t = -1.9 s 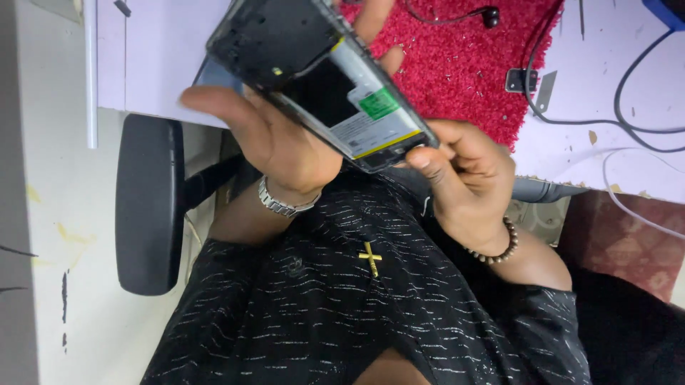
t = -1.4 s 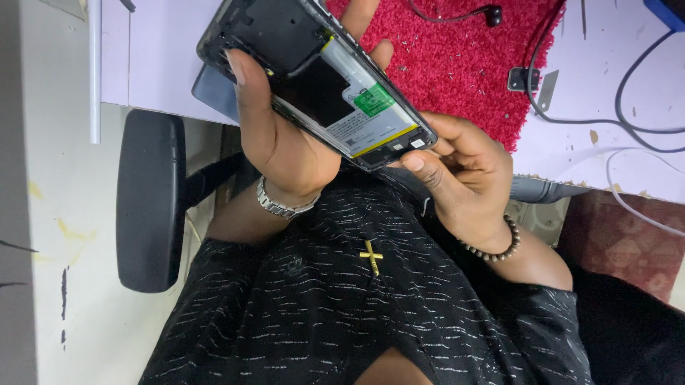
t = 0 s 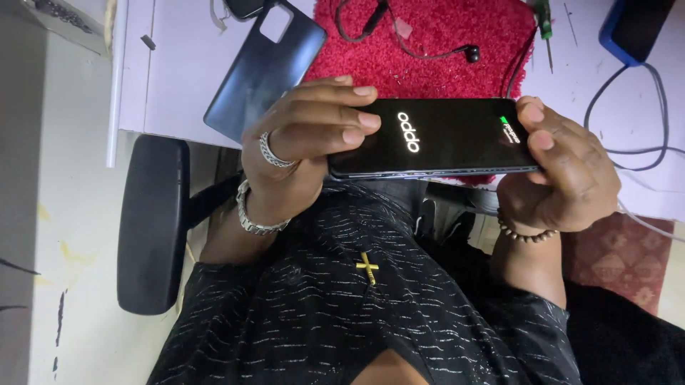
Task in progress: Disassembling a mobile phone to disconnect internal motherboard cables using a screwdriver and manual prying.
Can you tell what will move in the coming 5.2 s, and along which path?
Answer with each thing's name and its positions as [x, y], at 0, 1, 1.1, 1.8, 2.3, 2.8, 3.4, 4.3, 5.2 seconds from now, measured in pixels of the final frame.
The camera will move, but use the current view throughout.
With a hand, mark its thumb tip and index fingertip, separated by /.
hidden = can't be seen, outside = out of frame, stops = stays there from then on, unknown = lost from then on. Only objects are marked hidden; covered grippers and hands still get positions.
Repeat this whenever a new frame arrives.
black smartphone without back cover: [428, 136] [388, 102] [389, 103] [384, 126] [377, 125] [377, 128] [377, 116] [387, 130] [378, 126]
left hand: [354, 121]/[356, 140] [337, 100]/[340, 86] [332, 100]/[342, 91] [329, 142]/[339, 146] [337, 145]/[338, 148] [337, 142]/[338, 147] [331, 127]/[338, 120] [327, 111]/[334, 72] [323, 103]/[336, 66]
right hand: [533, 155]/[544, 139] [483, 90]/[472, 90] [482, 93]/[471, 93] [387, 157]/[404, 139] [393, 148]/[398, 140] [371, 155]/[403, 145] [384, 137]/[406, 117] [405, 125]/[417, 107] [347, 164]/[397, 82]

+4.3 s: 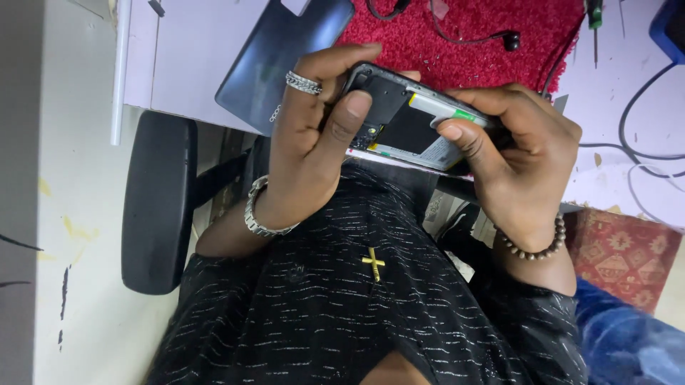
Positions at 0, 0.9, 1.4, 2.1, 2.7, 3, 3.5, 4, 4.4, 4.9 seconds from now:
black smartphone without back cover: [423, 123] [413, 118] [384, 98] [400, 84] [373, 73] [394, 69] [393, 77] [396, 82] [393, 65] [366, 46]
left hand: [363, 99]/[372, 53] [358, 89]/[373, 46] [325, 67]/[348, 33] [328, 87]/[332, 9] [319, 64]/[319, 57] [386, 76]/[372, 41] [363, 58]/[366, 53] [372, 61]/[378, 57] [361, 73]/[332, 1] [301, 47]/[286, 36]
right hand: [440, 117]/[454, 98] [371, 155]/[439, 69] [352, 137]/[411, 55] [440, 87]/[402, 62] [385, 104]/[362, 58] [410, 84]/[386, 66] [402, 94]/[376, 52] [384, 103]/[391, 83] [389, 93]/[380, 67] [393, 70]/[394, 33]

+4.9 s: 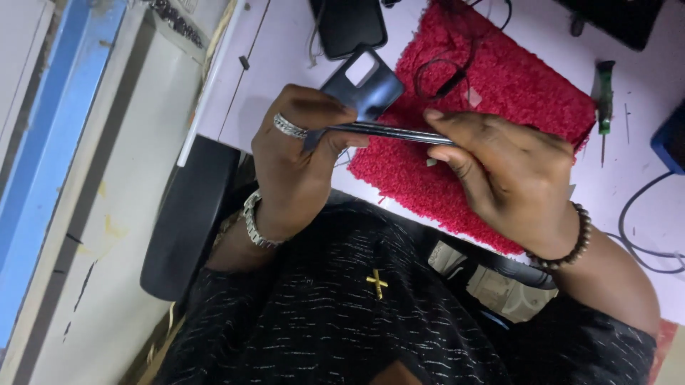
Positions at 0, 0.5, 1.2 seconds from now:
left hand: [360, 125]/[351, 118] [375, 135]/[358, 126] [357, 139]/[336, 125]
right hand: [430, 155]/[436, 127] [448, 135]/[443, 134] [464, 146]/[458, 123]

